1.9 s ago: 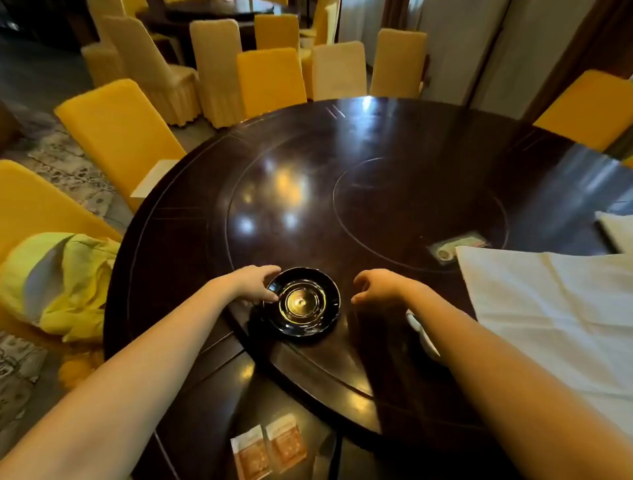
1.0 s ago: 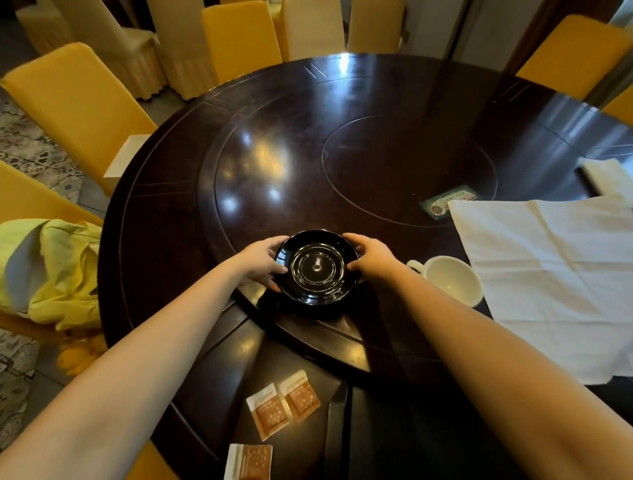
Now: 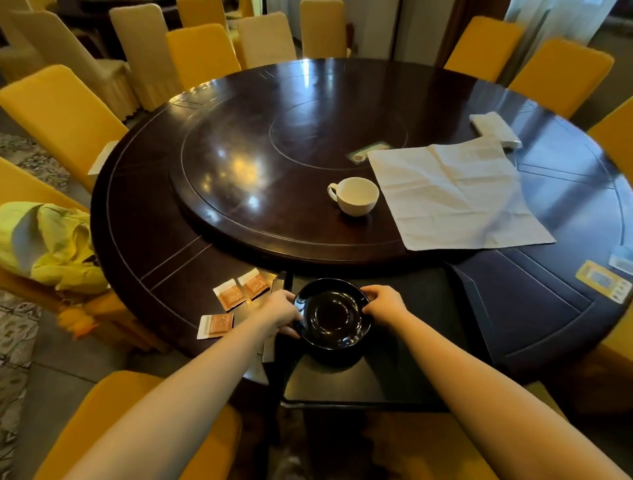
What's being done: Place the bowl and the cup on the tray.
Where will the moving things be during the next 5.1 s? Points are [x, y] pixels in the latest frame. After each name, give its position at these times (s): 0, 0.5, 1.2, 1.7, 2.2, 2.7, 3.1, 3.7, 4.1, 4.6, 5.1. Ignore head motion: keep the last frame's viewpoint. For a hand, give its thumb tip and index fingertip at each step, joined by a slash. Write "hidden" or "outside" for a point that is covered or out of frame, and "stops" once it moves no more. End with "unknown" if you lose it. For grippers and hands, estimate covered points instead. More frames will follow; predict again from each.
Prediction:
white cup: [357, 196] [357, 196] [357, 196] [357, 196] [357, 195] [353, 191] [344, 207] [334, 294] [332, 296] [335, 291] [335, 291]
left hand: [302, 320]/[301, 300] [299, 310]/[299, 292] [299, 301]/[296, 277] [323, 233]/[312, 210] [339, 206]/[340, 175] [337, 205]/[345, 185] [330, 227]/[328, 197] [333, 322]/[311, 286] [333, 323]/[310, 286] [359, 271]/[346, 238] [414, 235]/[409, 219]
right hand: [367, 312]/[357, 292] [366, 301]/[358, 281] [363, 293]/[362, 274] [363, 237]/[378, 218] [354, 215]/[372, 190] [354, 212]/[364, 185] [355, 234]/[355, 197] [353, 315]/[339, 276] [354, 317]/[338, 278] [423, 291]/[412, 251] [486, 250]/[474, 228]

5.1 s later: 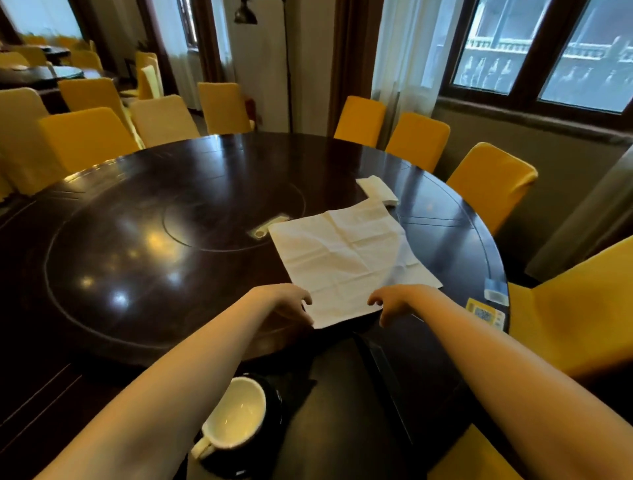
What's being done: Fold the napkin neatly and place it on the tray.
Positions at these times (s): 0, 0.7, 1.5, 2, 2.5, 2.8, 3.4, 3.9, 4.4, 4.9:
white cloth napkin: [349, 260] [345, 257] [326, 275] [326, 273] [325, 296] [322, 297] [318, 291] [290, 300] stops
left hand: [313, 322]/[308, 301] [335, 325]/[327, 308] [267, 313]/[262, 317] [277, 289]/[268, 302] [297, 341]/[295, 332] [348, 334]/[347, 308] [343, 298]/[343, 297] [266, 280]/[267, 281] [262, 276]/[262, 276] [248, 279]/[251, 275]
right hand: [381, 322]/[369, 298] [363, 316]/[354, 296] [324, 338]/[330, 304] [321, 323]/[328, 299] [397, 340]/[393, 323] [417, 337]/[425, 327] [379, 290]/[380, 291] [275, 332]/[266, 326] [259, 353]/[256, 355] [253, 368]/[249, 365]

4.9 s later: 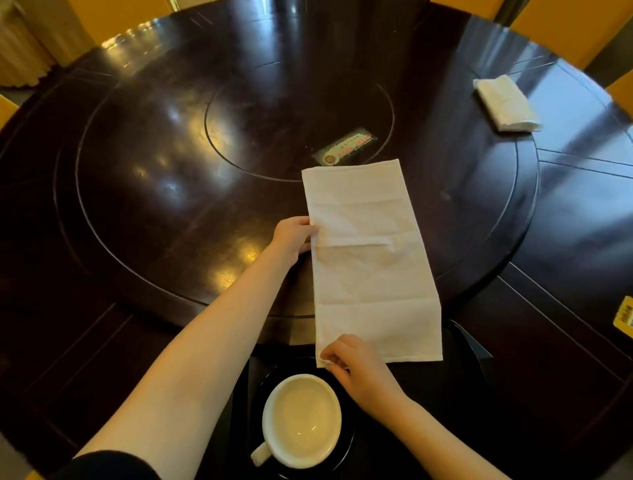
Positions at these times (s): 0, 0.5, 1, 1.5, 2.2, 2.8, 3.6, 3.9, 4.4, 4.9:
left hand: [317, 228]/[320, 221] [314, 219]/[319, 212] [313, 193]/[320, 190] [341, 216]/[328, 197] [347, 185]/[337, 165] [341, 196]/[329, 176] [361, 278]/[347, 248] [374, 319]/[367, 281] [376, 357]/[370, 294] [367, 337]/[375, 298]
right hand: [324, 356]/[318, 348] [331, 328]/[324, 326] [377, 269]/[373, 256] [360, 231]/[370, 208] [366, 181]/[377, 162] [374, 189]/[386, 171] [379, 265]/[391, 238] [381, 307]/[390, 273] [397, 361]/[387, 325] [402, 345]/[400, 339]

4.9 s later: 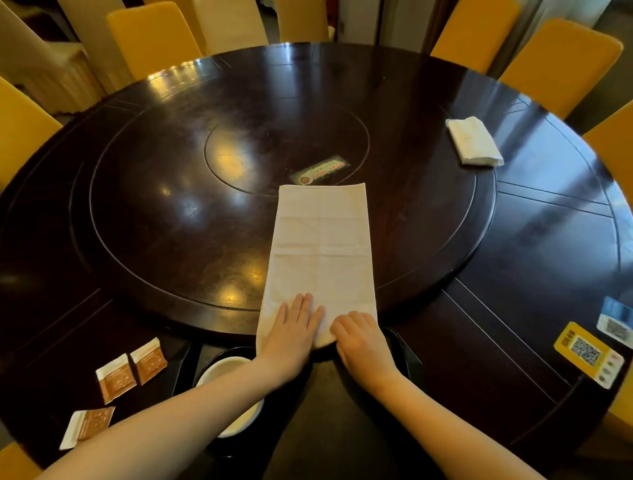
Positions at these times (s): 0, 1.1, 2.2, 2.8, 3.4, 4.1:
white cloth napkin: [320, 259] [320, 234] [323, 225] [323, 222] stops
left hand: [309, 335]/[320, 300] [283, 241]/[284, 242] [283, 186]/[287, 187] [289, 180]/[286, 184] [325, 215]/[324, 200] [309, 224]/[297, 199]
right hand: [337, 344]/[335, 338] [376, 241]/[366, 240] [367, 188]/[361, 198] [368, 182]/[368, 190] [364, 189]/[360, 187] [297, 208]/[299, 193]

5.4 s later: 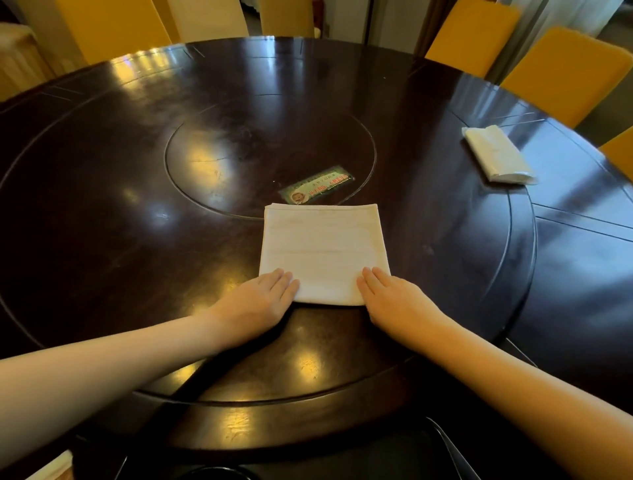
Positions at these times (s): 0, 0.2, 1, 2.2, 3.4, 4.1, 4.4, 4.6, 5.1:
white cloth napkin: [323, 253] [324, 255] [320, 278] [317, 279] [319, 274] [324, 227] [358, 265] [448, 435] outside
left hand: [270, 303]/[285, 287] [258, 311]/[278, 287] [260, 251]/[265, 259] [293, 261]/[286, 233] [266, 268]/[246, 262] [257, 222]/[265, 211] [251, 222]/[262, 240] [276, 393]/[296, 418] outside
right hand: [360, 299]/[354, 266] [370, 301]/[360, 275] [384, 245]/[379, 258] [314, 265]/[321, 236] [377, 274]/[400, 261] [396, 225]/[399, 221] [460, 223]/[453, 211] [537, 305]/[524, 281] outside

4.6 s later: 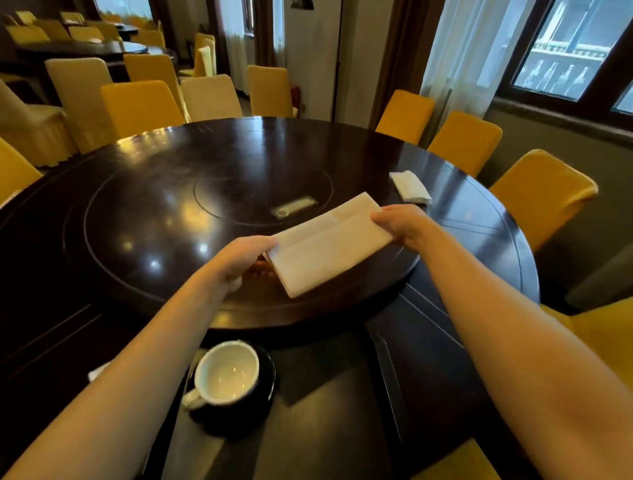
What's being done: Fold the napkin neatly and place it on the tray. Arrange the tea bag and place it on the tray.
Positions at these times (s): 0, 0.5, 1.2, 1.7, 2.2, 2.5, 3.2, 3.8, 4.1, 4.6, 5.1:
white cloth napkin: [329, 244] [346, 399] [348, 408] [339, 398] stops
orange and white tea bag packet: hidden [77, 424] [77, 424] [77, 424] [77, 424] [77, 424] [73, 422] [105, 383] [109, 368] [134, 358] [126, 349]
orange and white tea bag packet: hidden [108, 376] [108, 376] [108, 376] [108, 376] [108, 376] [108, 376] [115, 370] [115, 365] [136, 358] [130, 349]
left hand: [275, 242]/[282, 248] [326, 453]/[325, 440] [331, 452]/[323, 439] [292, 431]/[284, 414] [118, 393]/[128, 372] [66, 408]/[76, 378] [66, 414]/[68, 405] [102, 366]/[107, 363] [107, 359]/[114, 354] [132, 344]/[140, 336] [116, 349]/[126, 337]
right hand: [369, 218]/[370, 214] [338, 333]/[335, 331] [337, 339]/[335, 338] [329, 349]/[332, 327] [218, 315]/[232, 308] [125, 351]/[140, 347] [84, 416]/[87, 406] [109, 379]/[127, 358] [119, 362]/[129, 356] [135, 356]/[149, 340] [132, 339]/[137, 330]

